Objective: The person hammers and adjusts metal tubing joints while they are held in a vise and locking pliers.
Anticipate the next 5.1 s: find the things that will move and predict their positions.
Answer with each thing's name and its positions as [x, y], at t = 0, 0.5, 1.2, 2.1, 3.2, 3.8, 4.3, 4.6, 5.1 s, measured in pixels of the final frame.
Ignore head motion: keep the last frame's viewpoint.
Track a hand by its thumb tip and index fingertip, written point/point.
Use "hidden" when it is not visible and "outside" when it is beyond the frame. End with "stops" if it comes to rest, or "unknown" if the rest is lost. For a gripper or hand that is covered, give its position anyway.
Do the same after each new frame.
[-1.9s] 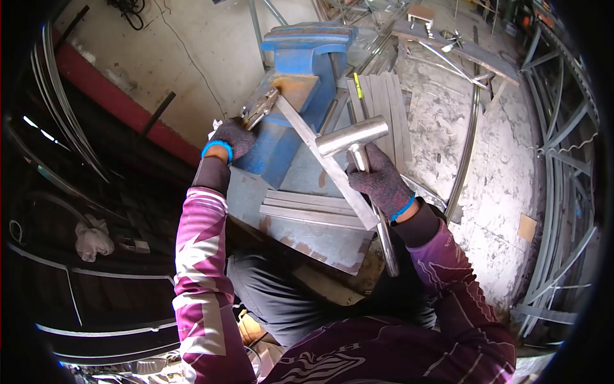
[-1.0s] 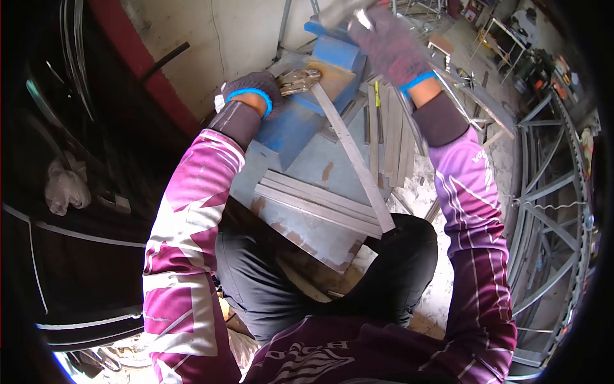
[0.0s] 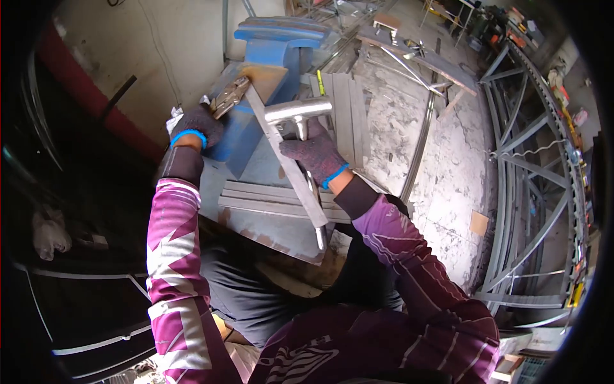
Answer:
steel T-shaped hammer: [304, 137] [381, 127] [335, 104] [298, 144] stops
locking pliers: [229, 97] [230, 99] [229, 102] [208, 95] [173, 104] [173, 108] [182, 106] [193, 107] [238, 107]
flat metal strip: [285, 154] [361, 138] [330, 138] hidden hidden hidden hidden hidden hidden
flat metal strip: [275, 190] [275, 190] [275, 190] [281, 195] [338, 137] [226, 87] [221, 87] [222, 85] [235, 81]
left hand: [214, 121]/[207, 112] [212, 123]/[208, 114] [214, 125]/[209, 116] [205, 128]/[198, 116] [184, 138]/[172, 120] [185, 142]/[173, 121] [189, 140]/[178, 121] [195, 141]/[186, 122] [218, 132]/[217, 123]
right hand: [283, 146]/[286, 123] [358, 129]/[363, 121] [326, 114]/[332, 102] [354, 213]/[344, 196] [448, 176]/[439, 172] [278, 99]/[280, 94] [271, 106]/[264, 95] [264, 103]/[258, 94] [270, 101]/[260, 96]

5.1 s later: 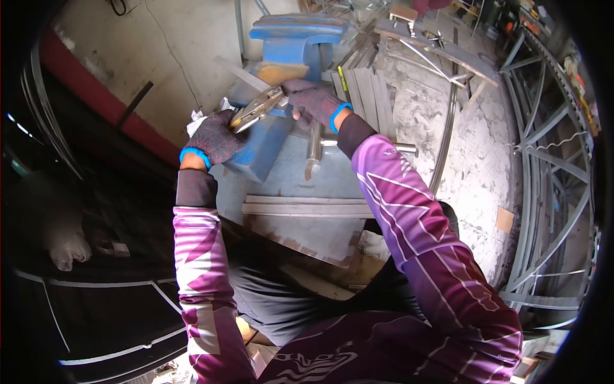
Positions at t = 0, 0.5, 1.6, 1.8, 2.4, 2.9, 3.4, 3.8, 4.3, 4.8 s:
steel T-shaped hammer: [324, 143] [324, 143] [324, 143] [324, 143] [324, 143] [334, 142] [334, 138] [329, 9] [308, 63] [298, 84]
flat metal strip: [254, 82] [262, 86] [260, 83] [260, 83] [260, 82] [260, 88] [249, 79] [242, 80] [238, 79] [243, 78]
right hand: [292, 101]/[281, 96] [290, 100]/[280, 94] [290, 100]/[280, 89] [290, 99]/[279, 89] [289, 101]/[279, 90] [347, 147]/[349, 131] [343, 146]/[350, 138] [340, 40]/[327, 27] [298, 80]/[307, 73] [275, 99]/[286, 94]

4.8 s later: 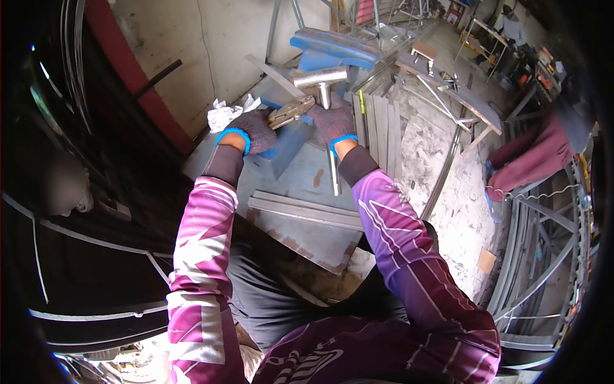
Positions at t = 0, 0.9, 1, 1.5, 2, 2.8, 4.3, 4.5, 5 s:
steel T-shaped hammer: [325, 98] [415, 146] [423, 145] [422, 148] [416, 150] [336, 77] [361, 70] [357, 76] [355, 73]
flat metal strip: [281, 80] [303, 99] stops
right hand: [307, 106]/[316, 104] [396, 154]/[399, 147] [403, 154]/[405, 148] [402, 157]/[405, 150] [398, 158]/[400, 155] [328, 78]/[333, 71] [354, 81]/[357, 77] [351, 85]/[354, 82] [354, 84]/[359, 80]

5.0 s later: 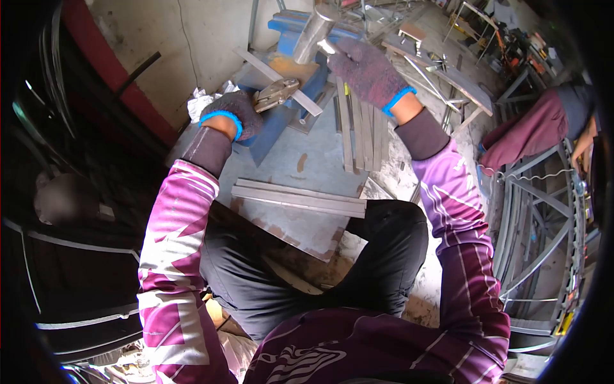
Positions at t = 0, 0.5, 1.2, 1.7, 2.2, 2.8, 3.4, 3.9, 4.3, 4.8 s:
steel T-shaped hammer: [331, 50] [319, 62] [340, 104] [369, 122] [402, 120] [401, 121] [314, 1] [327, 73] [343, 116] [360, 142]
locking pliers: [275, 94] [277, 93] [265, 91] [265, 93] [260, 93] [260, 93] [268, 88] [268, 88] [264, 94] [252, 89]
flat metal strip: [282, 83] [281, 83] [284, 86] [292, 100] [290, 101] [290, 101] [294, 99] [293, 99] [294, 98] [308, 117]
left hand: [252, 115]/[248, 105] [248, 107]/[247, 98] [246, 115]/[241, 110] [247, 115]/[238, 111] [240, 115]/[235, 112] [240, 112]/[234, 106] [239, 106]/[239, 98] [240, 107]/[241, 93] [241, 113]/[236, 106] [238, 119]/[231, 110]
right hand: [331, 62]/[337, 58] [320, 73]/[327, 64] [321, 114]/[326, 108] [353, 124]/[356, 127] [389, 117]/[388, 122] [386, 119]/[387, 124] [301, 13]/outside [319, 86]/[329, 78] [323, 129]/[330, 114] [342, 156]/[350, 145]

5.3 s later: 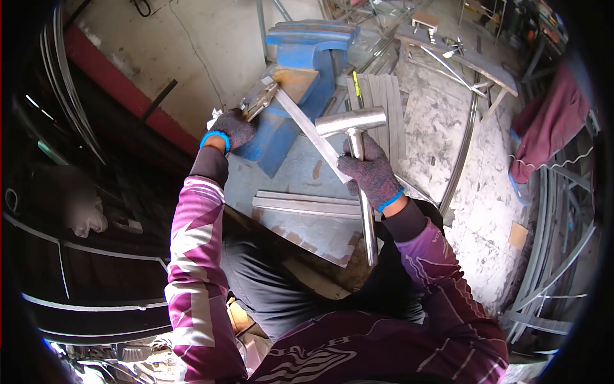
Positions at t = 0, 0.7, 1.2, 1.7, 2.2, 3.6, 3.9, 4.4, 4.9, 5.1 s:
steel T-shaped hammer: [357, 146] [357, 147] [368, 113] [330, 70] [347, 112] [356, 158] [355, 158] [354, 159] [345, 96] [287, 54]
flat metal strip: [307, 128] [307, 127] [311, 128] [309, 126] [312, 126] [317, 148] [317, 149] [316, 148] [321, 146] [323, 148]
left hand: [249, 128]/[240, 122] [248, 125]/[242, 118] [240, 119]/[238, 113] [235, 121]/[236, 113] [241, 121]/[241, 114] [246, 123]/[241, 119] [246, 122]/[241, 118] [248, 121]/[241, 119] [239, 119]/[237, 113] [237, 115]/[236, 108]
right hand: [340, 162]/[345, 149] [339, 161]/[347, 152] [354, 120]/[361, 108] [255, 22]/[263, 4] [327, 125]/[330, 107] [342, 178]/[343, 157] [341, 177]/[342, 156] [341, 179]/[341, 159] [327, 101]/[333, 86] [272, 65]/[276, 50]

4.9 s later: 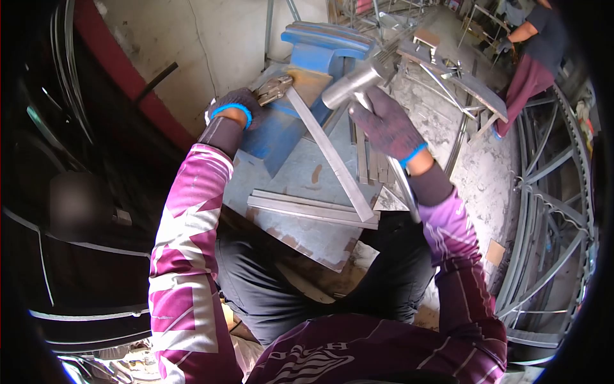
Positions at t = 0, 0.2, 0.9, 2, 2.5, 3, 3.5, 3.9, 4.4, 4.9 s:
steel T-shaped hammer: [369, 108] [318, 56] [361, 122] [391, 146] [385, 121] [349, 151] [326, 163] stops
locking pliers: [272, 91] [273, 89] [271, 90] [273, 95] [275, 97] [275, 96] [266, 105] [254, 103] [198, 133] [196, 134]
flat metal strip: [328, 151] [331, 153] [330, 149] [368, 156] [366, 129] [356, 118] hidden hidden hidden hidden
flat metal strip: [312, 202] [312, 202] [312, 202] [312, 202] [312, 202] [312, 202] [312, 202] [305, 207] [298, 209] [298, 213]
left hand: [249, 113]/[246, 107] [249, 108]/[246, 101] [249, 120]/[250, 109] [260, 117]/[250, 110] [259, 118]/[251, 111] [259, 117]/[252, 109] [263, 115]/[249, 107] [254, 123]/[246, 112] [227, 157]/[223, 153] [222, 158]/[218, 153]
right hand: [353, 109]/[357, 95] [301, 63]/[306, 49] [340, 134]/[346, 108] [372, 152]/[381, 138] [369, 123]/[377, 114] [351, 156]/[342, 140] [330, 165]/[326, 152] [358, 233]/[358, 217] [357, 234]/[357, 223] [361, 236]/[360, 228]

